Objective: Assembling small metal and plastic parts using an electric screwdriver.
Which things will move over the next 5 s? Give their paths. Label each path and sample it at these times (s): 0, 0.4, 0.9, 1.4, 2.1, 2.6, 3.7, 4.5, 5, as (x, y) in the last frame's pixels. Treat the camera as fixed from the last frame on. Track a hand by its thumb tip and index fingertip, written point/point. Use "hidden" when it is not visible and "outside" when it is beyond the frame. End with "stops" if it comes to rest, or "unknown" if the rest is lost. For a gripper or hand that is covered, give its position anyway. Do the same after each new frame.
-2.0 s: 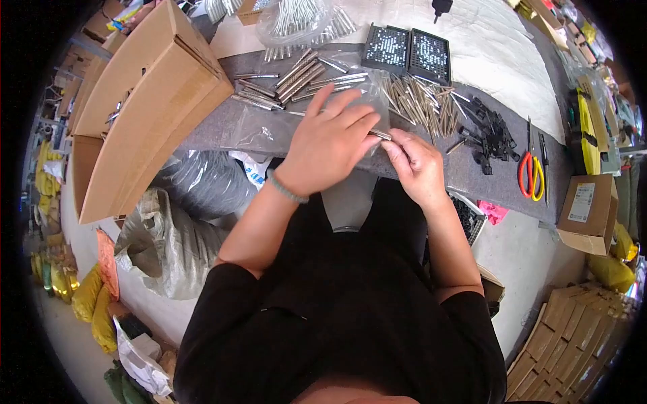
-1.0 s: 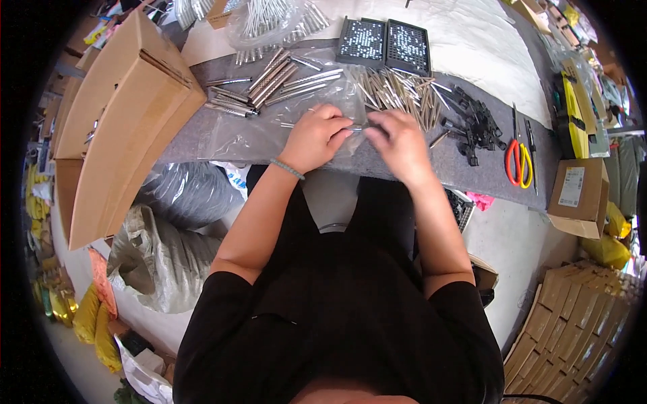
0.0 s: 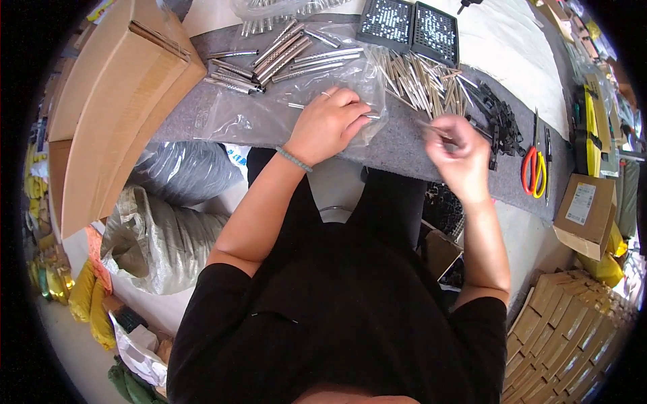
blue electric screwdriver: (470, 3) (470, 3) (470, 3) (470, 3) (470, 3) (470, 3) (470, 3) hidden outside
thin metal pin: (435, 129) (396, 120) (380, 117) (381, 117) (382, 117) (381, 117) (380, 108) (377, 113) (377, 116)
right hand: (429, 138)/(432, 130) (403, 127)/(406, 121) (386, 125)/(385, 114) (380, 123)/(384, 113) (379, 124)/(383, 112) (391, 126)/(394, 113) (402, 114)/(404, 98) unknown

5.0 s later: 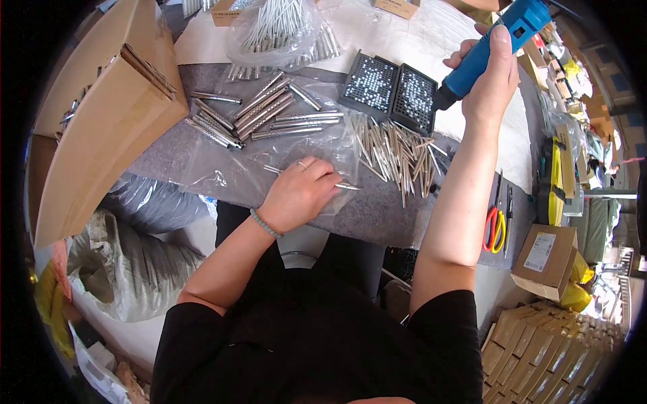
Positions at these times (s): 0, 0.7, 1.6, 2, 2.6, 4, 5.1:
blue electric screwdriver: (490, 55) (490, 34) (436, 28) (418, 39) (418, 40) (432, 135) (476, 116)
right hand: (499, 33)/(480, 28) (483, 15)/outside (433, 11)/(407, 13) (403, 20)/(394, 31) (396, 28)/(389, 37) (411, 159)/(388, 133) (502, 123)/(453, 98)

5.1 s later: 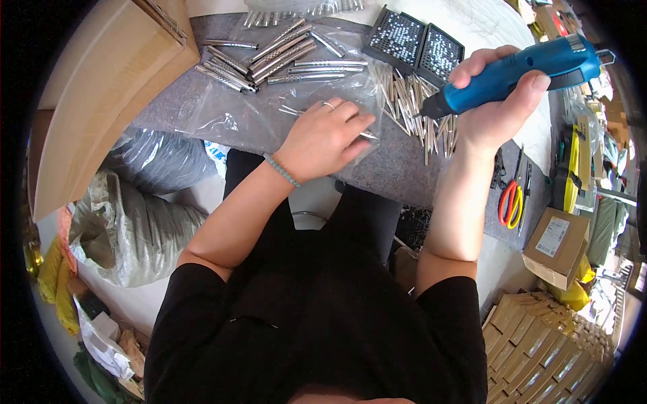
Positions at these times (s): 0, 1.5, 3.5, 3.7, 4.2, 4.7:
blue electric screwdriver: (508, 77) (544, 42) (519, 62) (516, 67) (512, 75) (511, 79)
metal tube with inner rods: (329, 122) (326, 107) (321, 119) stops
thin metal pin: (368, 135) (366, 114) hidden hidden hidden hidden
left hand: (363, 141)/(367, 124) (355, 118)/(360, 108) (393, 137)/(400, 116) (408, 126)/(412, 107) (403, 127)/(399, 120) (399, 132)/(401, 128)
right hand: (542, 80)/(489, 53) (559, 24)/(558, 27) (538, 39)/(518, 42) (549, 59)/(507, 43) (550, 75)/(501, 51) (551, 87)/(499, 52)

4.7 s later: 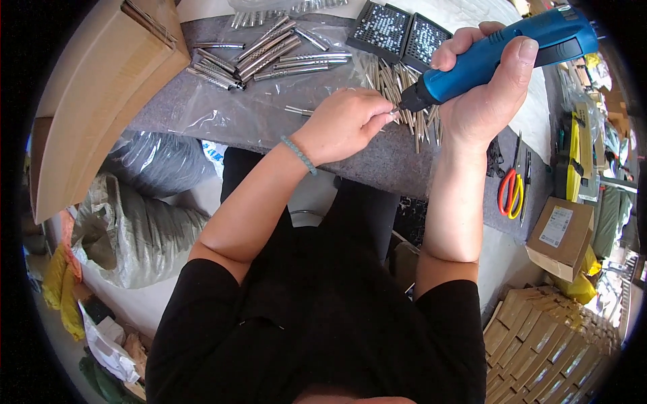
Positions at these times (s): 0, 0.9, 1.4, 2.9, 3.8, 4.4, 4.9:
blue electric screwdriver: (497, 59) (460, 74) (456, 75) (568, 21) hidden hidden hidden
metal tube with inner rods: (307, 112) (338, 121) (339, 120) (338, 116) (325, 111) (337, 109) (492, 164)
left hand: (386, 121)/(389, 117) (367, 140)/(373, 128) (370, 137)/(372, 129) (283, 106)/(287, 93) (295, 110)/(298, 96) (324, 99)/(323, 73) (378, 136)/(385, 126)
right hand: (533, 53)/(477, 27) (477, 68)/(446, 55) (456, 71)/(442, 62) unknown

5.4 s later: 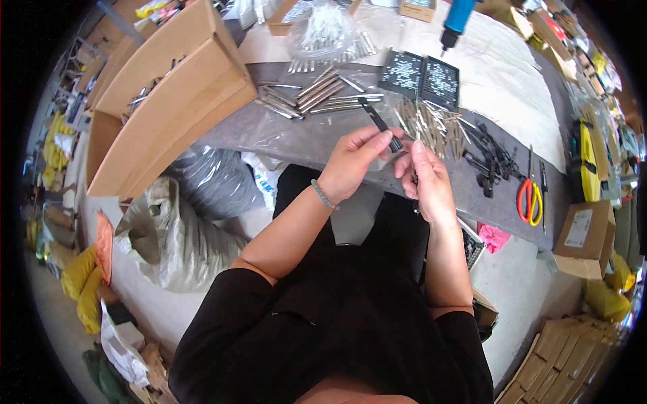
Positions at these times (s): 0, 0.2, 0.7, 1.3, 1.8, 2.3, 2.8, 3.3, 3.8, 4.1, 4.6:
metal tube with inner rods: (416, 178) (407, 181) (386, 191) (358, 203) (358, 205) (361, 205) (365, 203) (373, 194) (368, 198) (370, 198) (362, 166)
long black plastic clip: (381, 124) (296, 119) (291, 124) (284, 131) (285, 137) (296, 138) (327, 144) (335, 143) (333, 133) stops
left hand: (387, 138)/(401, 140) (332, 130)/(345, 130) (301, 120)/(321, 113) (299, 132)/(319, 115) (310, 133)/(327, 119) (328, 149)/(343, 127) (355, 163)/(367, 144) (357, 157)/(367, 145) (345, 146)/(365, 140) (344, 146)/(366, 143) (343, 148)/(364, 146)
right hand: (414, 145)/(393, 144) (374, 159)/(363, 155) (381, 165)/(371, 154) (361, 178)/(355, 170) (362, 180)/(356, 171) (370, 179)/(365, 169) (372, 178)/(369, 168) (370, 167)/(371, 152) (364, 167)/(363, 162) (365, 164)/(357, 164) (358, 167)/(350, 164)

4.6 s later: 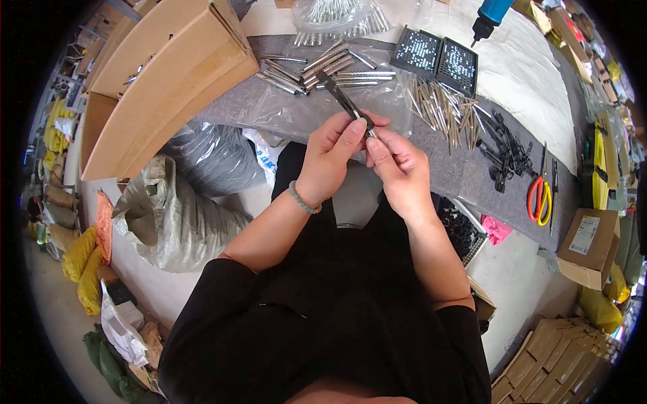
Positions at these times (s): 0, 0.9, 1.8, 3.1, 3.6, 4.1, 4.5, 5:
metal tube with inner rods: (376, 143) (377, 136) (439, 154) (555, 188) stops
long black plastic clip: (344, 101) (342, 102) (420, 120) (556, 162) stops
perforated shiny metal tube: hidden hidden hidden hidden (331, 84) (310, 80) (289, 95) (346, 74)
thin white rod: hidden hidden hidden hidden hidden hidden outside (374, 105)
left hand: (355, 122)/(378, 121) (351, 121)/(373, 113) (385, 150)/(398, 139) (318, 65)/(311, 62) (331, 111)/(327, 103) (311, 108)/(308, 100) (297, 103)/(301, 96) (367, 93)/(373, 97)
right hand: (369, 144)/(361, 140) (370, 141)/(380, 122) (426, 164)/(431, 156) (470, 113)/(477, 103) (330, 21)/(332, 14) (320, 28)/(336, 21) outside (384, 123)/(377, 119)

